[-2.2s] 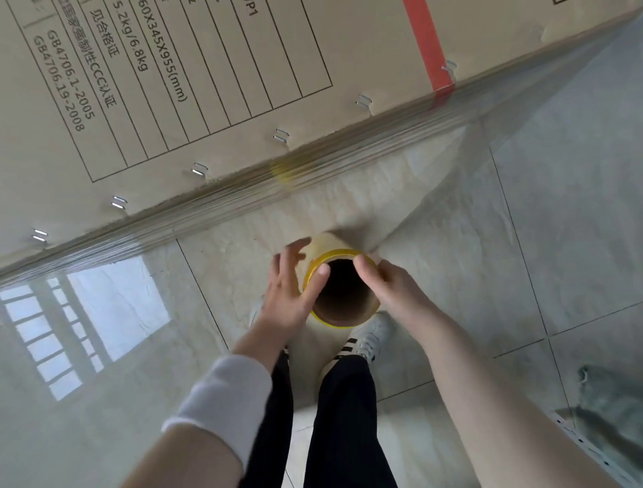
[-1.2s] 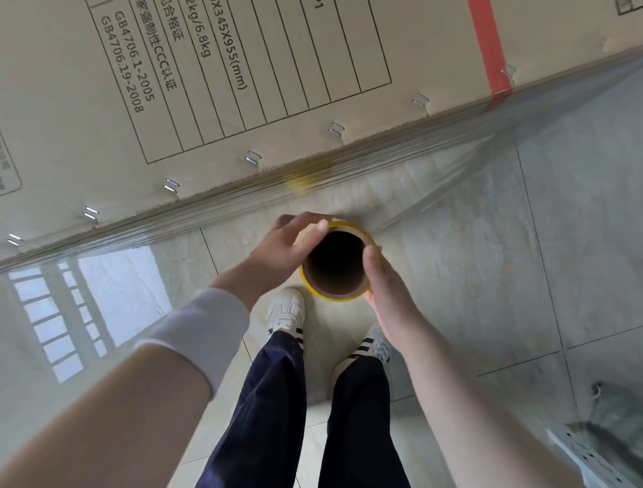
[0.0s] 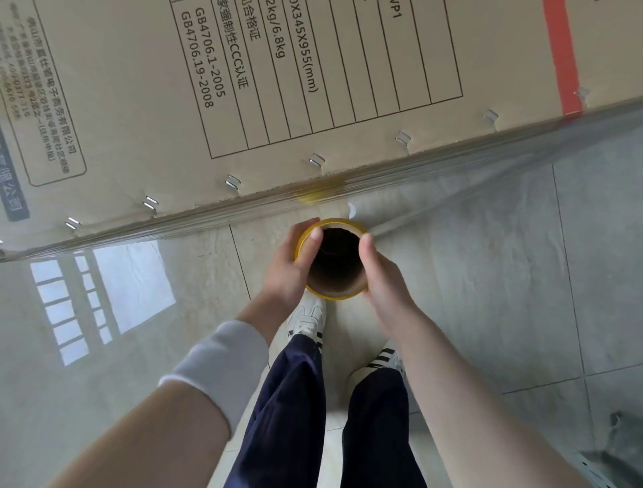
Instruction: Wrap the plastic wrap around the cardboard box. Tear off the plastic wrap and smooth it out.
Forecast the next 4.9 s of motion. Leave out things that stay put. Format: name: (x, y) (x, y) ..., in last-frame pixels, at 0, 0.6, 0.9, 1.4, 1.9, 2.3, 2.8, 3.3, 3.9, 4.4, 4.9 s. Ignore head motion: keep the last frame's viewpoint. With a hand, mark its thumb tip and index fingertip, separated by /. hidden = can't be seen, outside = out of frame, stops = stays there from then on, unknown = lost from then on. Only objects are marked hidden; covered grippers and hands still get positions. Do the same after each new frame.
yellow roll of plastic wrap: (335, 259) (310, 253) (311, 249) (301, 229) (298, 221) (296, 225) (306, 236) (317, 262) (310, 253) (312, 261) (312, 261)
clear plastic wrap sheet: (442, 186) (398, 190) (428, 186) (405, 183) (403, 184) (400, 203) (396, 227) (413, 251) (415, 246) (414, 237) (404, 221)
left hand: (321, 228)/(325, 222) (277, 231)/(280, 216) (280, 236)/(287, 227) (267, 217)/(278, 221) (262, 204)/(264, 199) (258, 202)/(257, 202) (291, 229)/(280, 230) (280, 252)/(297, 236) (277, 244)/(291, 236) (333, 234)/(308, 211) (380, 236)/(372, 224)
right hand: (353, 230)/(337, 248) (309, 216)/(312, 230) (355, 215)/(346, 226) (430, 173)/(405, 175) (447, 161)/(427, 157) (438, 176)/(408, 171) (332, 220)/(316, 228) (339, 248)/(325, 253) (332, 240)/(317, 252) (372, 248)/(363, 257) (402, 224)/(397, 197)

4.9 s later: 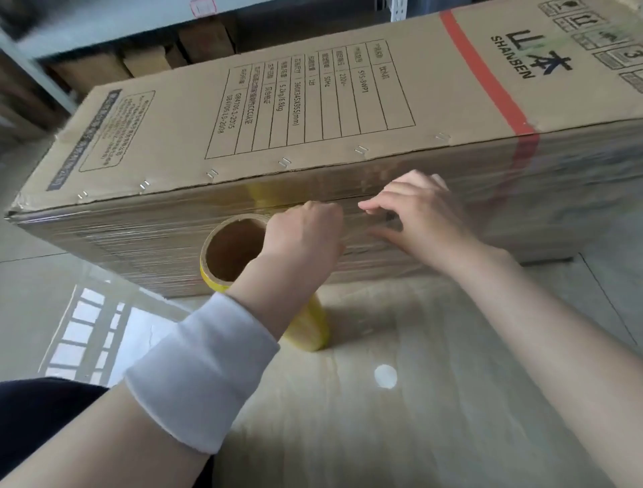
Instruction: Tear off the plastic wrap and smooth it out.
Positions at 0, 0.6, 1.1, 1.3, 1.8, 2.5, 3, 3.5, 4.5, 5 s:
clear plastic wrap sheet: (367, 229) (346, 242) (339, 234) (341, 233) (384, 249) (449, 247) (446, 246) (441, 259) (434, 262) (441, 265)
left hand: (337, 236)/(330, 226) (334, 226)/(322, 233) (336, 222)/(325, 232) (337, 220)/(325, 232) (378, 250)/(354, 230) (356, 266)/(343, 274) (361, 279)/(353, 268) (361, 303)/(354, 271) (346, 305)/(348, 311) (348, 315)/(347, 318)
right hand: (365, 234)/(362, 209) (342, 228)/(345, 231) (339, 215)/(345, 228) (338, 212)/(344, 223) (376, 222)/(369, 228) (378, 259)/(379, 264) (366, 280)/(365, 269) (371, 289)/(365, 264) (378, 328)/(387, 315) (395, 336)/(395, 325)

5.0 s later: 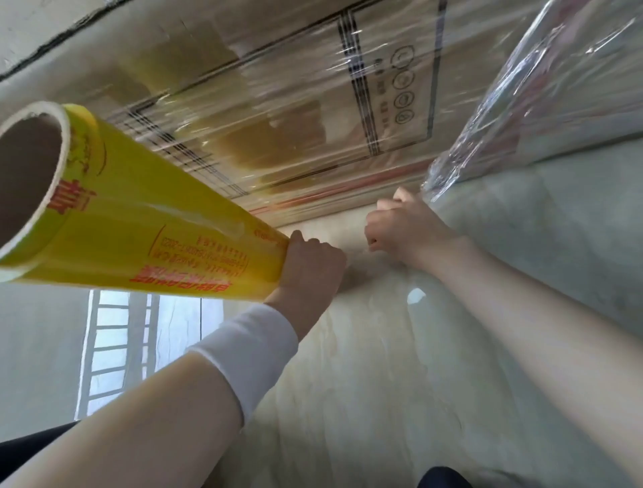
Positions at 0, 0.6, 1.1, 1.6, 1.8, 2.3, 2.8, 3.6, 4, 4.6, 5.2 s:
clear plastic wrap sheet: (462, 166) (490, 139) (457, 147) (453, 138) (448, 148) (443, 143) (417, 150) (428, 128) (404, 130) (385, 97) (374, 99)
left hand: (329, 258)/(331, 262) (445, 166)/(443, 159) (399, 147)/(405, 143) (388, 136)/(392, 131) (384, 141)/(391, 136) (382, 138)/(385, 133) (331, 81)/(345, 85) (362, 71)/(359, 72) (325, 53)/(329, 48) outside outside
right hand: (401, 275)/(398, 262) (369, 242)/(375, 248) (414, 224)/(447, 217) (411, 220)/(399, 219) (377, 241)/(364, 237) (398, 219)/(387, 223) (355, 251)/(356, 257) (426, 204)/(388, 205) (374, 230)/(369, 239) (357, 190)/(348, 201) (363, 184)/(349, 197)

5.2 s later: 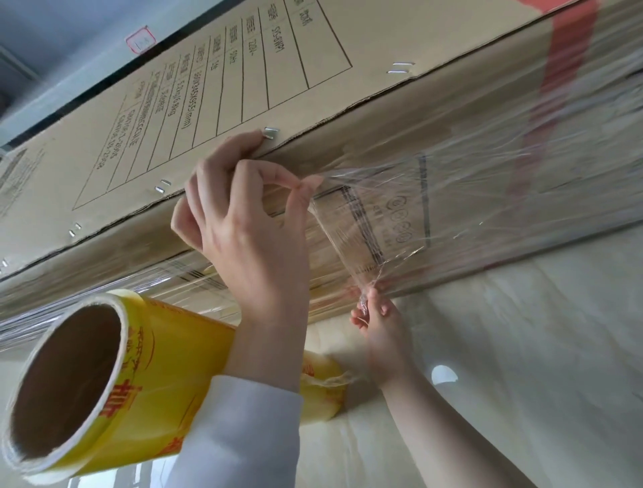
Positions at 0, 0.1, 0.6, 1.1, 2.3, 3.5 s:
clear plastic wrap sheet: (377, 226) (379, 227) (378, 224) (376, 224) (397, 210) (394, 228)
left hand: (320, 172)/(291, 179) (321, 169)/(291, 177) (321, 174)/(294, 192) (322, 174)/(291, 187) (507, 230)/(523, 181) outside
right hand: (373, 287)/(361, 299) (375, 286)/(357, 302) (379, 290)/(362, 312) (370, 301)/(359, 303) (500, 256)/(524, 257) outside

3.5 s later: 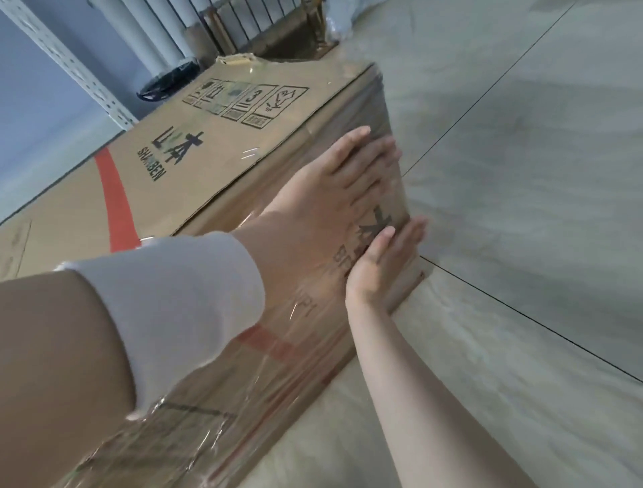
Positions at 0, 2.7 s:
left hand: (367, 221)/(401, 167) (150, 423)/(189, 361)
right hand: (391, 232)/(417, 221) (240, 372)/(290, 344)

